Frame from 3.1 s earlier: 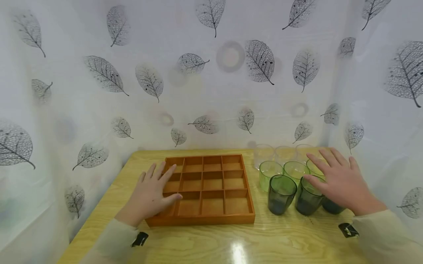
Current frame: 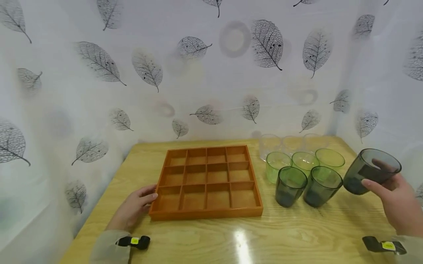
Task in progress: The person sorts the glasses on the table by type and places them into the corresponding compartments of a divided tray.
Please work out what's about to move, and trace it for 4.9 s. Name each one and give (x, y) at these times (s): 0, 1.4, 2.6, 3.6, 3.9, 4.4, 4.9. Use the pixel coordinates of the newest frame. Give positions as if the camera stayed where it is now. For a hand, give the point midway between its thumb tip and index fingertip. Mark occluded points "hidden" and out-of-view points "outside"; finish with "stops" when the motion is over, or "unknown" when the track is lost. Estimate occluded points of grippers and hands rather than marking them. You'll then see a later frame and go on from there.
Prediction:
dark gray glass: (370, 171) (217, 125) (197, 148) stops
right hand: (368, 169) (215, 124) (195, 149) (199, 144) (202, 134) (225, 120) (299, 130)

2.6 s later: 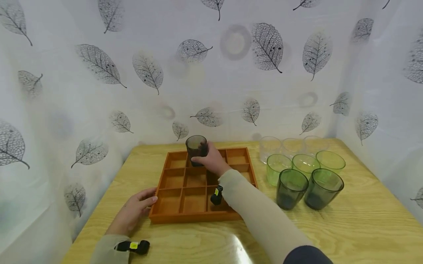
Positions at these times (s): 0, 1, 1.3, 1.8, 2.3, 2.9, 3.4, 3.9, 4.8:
right hand: (196, 151) (200, 147) (203, 136) (226, 122) (300, 132) (340, 173) (323, 184) (318, 186) (320, 186)

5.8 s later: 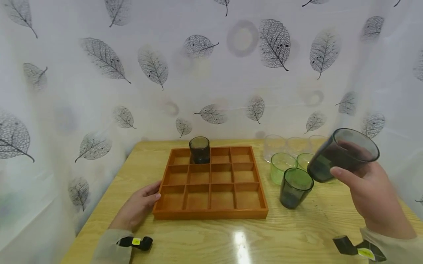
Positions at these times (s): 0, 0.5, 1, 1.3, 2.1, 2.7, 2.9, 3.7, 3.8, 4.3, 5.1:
dark gray glass: (340, 155) (285, 136) (247, 133) (236, 134) (224, 144) (222, 147) stops
right hand: (336, 155) (280, 136) (243, 131) (232, 131) (222, 143) (221, 147) (222, 147) (225, 141) (226, 139) (238, 125) (301, 157)

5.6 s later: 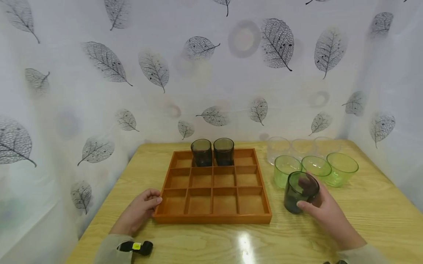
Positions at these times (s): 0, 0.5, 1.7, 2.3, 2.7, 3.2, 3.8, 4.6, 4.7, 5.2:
dark gray glass: (301, 192) (299, 193) (294, 188) (284, 158) (261, 145) (249, 143) (245, 149) stops
right hand: (303, 186) (296, 190) (292, 187) (282, 156) (259, 141) (247, 138) (243, 146) (247, 144) (247, 144) (252, 141)

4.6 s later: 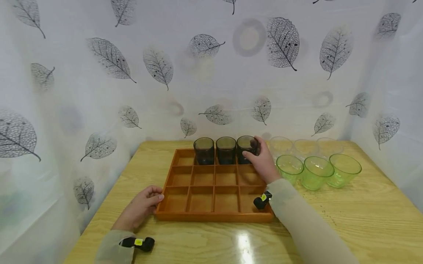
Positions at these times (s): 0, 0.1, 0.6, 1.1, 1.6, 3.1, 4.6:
light green glass: (343, 170) (343, 170) (343, 170) (343, 170) (343, 170) (342, 170) (322, 149)
right hand: (249, 144) (250, 143) (255, 140) (277, 132) (335, 140) (345, 168) (325, 149)

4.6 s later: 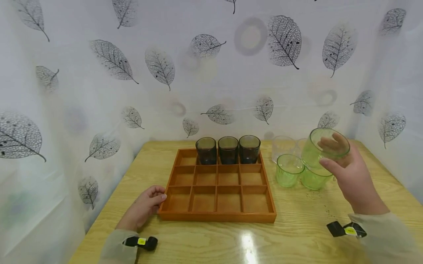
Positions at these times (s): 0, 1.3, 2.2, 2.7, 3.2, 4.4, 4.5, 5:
light green glass: (325, 148) (256, 168) (254, 171) stops
right hand: (328, 148) (257, 165) (260, 163) (276, 153) (319, 149) (322, 168) stops

